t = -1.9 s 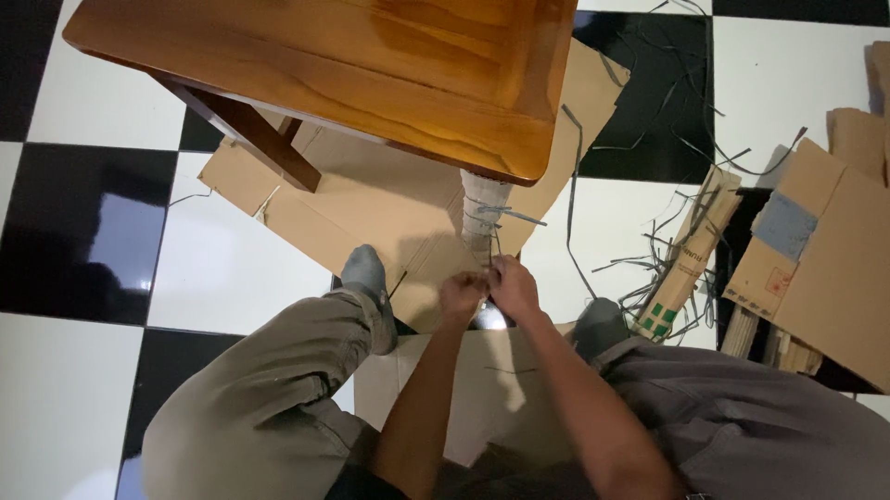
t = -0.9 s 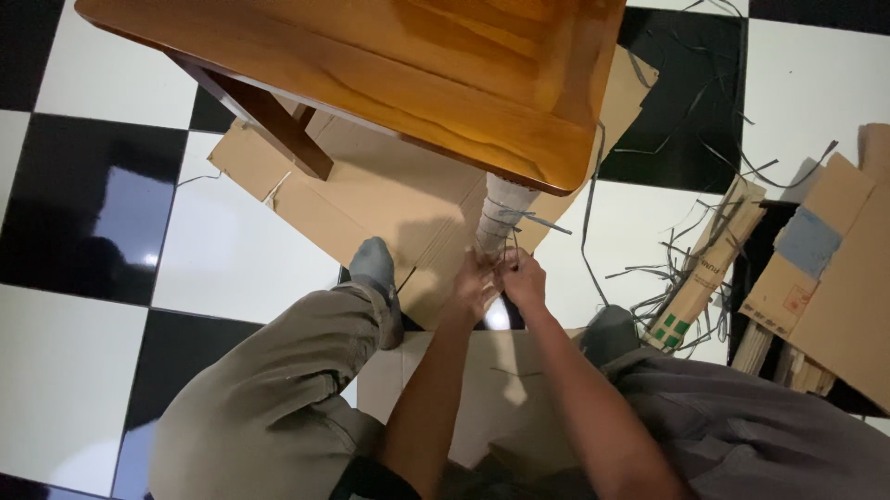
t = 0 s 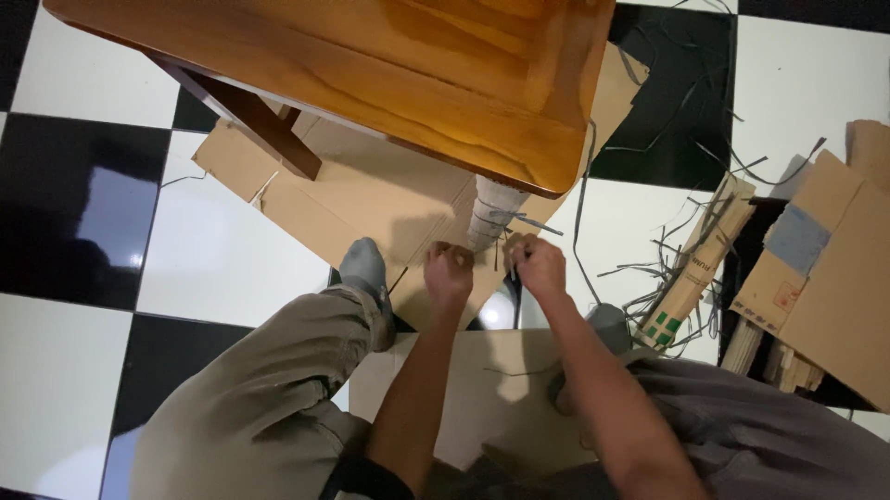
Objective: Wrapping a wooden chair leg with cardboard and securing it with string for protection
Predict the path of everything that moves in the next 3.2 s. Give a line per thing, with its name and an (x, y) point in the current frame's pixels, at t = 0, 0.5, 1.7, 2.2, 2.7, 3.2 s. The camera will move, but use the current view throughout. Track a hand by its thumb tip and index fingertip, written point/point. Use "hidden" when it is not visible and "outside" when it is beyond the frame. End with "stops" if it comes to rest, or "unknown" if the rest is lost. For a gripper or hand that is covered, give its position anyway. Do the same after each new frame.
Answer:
left hand: (470, 257)/(470, 260) (464, 254)/(466, 257) (488, 273)/(488, 277) (491, 274)/(491, 269) (484, 259)/(476, 256) (486, 257)/(486, 264)
right hand: (518, 247)/(520, 249) (528, 238)/(530, 240) (501, 256)/(497, 256) stops

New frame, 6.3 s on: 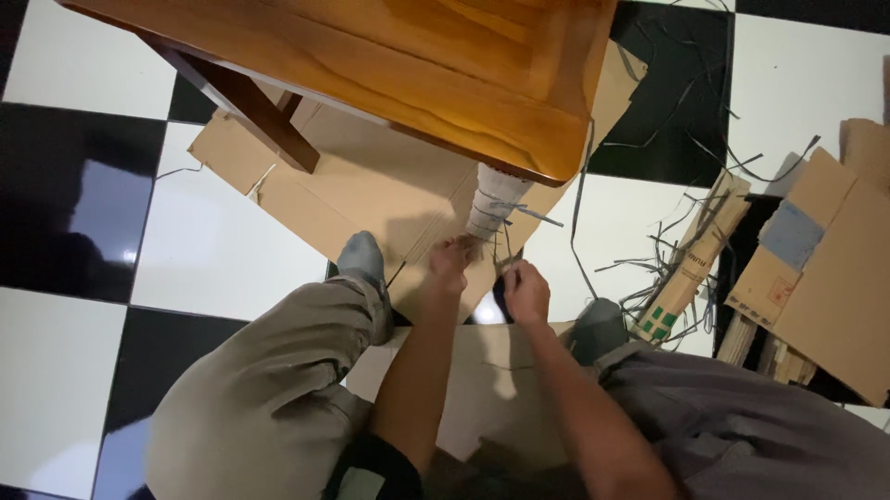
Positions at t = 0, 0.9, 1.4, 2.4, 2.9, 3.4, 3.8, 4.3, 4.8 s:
glossy wooden chair: (382, 62) (379, 46) (398, 27) (419, 8) (419, 43) (434, 34) (437, 25) (393, 6) (334, 20)
black tying string: (498, 251) (473, 258) (473, 258) (473, 258) (473, 258) hidden hidden hidden hidden
left hand: (455, 238)/(454, 241) (158, 15)/(105, 8) outside outside (240, 132)/(214, 167) (240, 32)/(227, 69) outside/(239, 15) outside (213, 38)/(244, 56)
right hand: (509, 268)/(511, 274) (590, 119)/(565, 98) (508, 73)/(503, 109) outside outside (563, 95)/(652, 82) (541, 57)/(648, 42) outside outside

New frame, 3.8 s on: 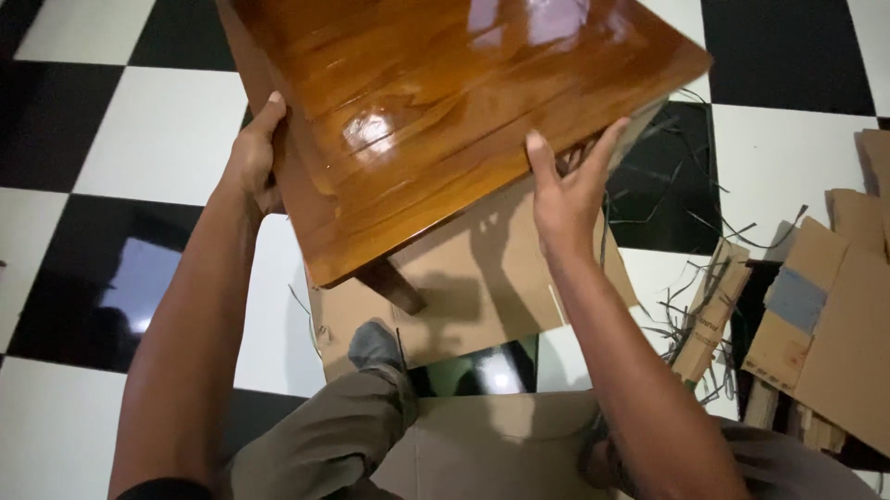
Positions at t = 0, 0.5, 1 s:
glossy wooden chair: (445, 104) (404, 92) (350, 105)
left hand: (275, 88)/(281, 112) (288, 79)/(298, 91) (268, 143)/(288, 148)
right hand: (535, 139)/(626, 121) (554, 67)/(614, 26) (538, 78)/(600, 36)

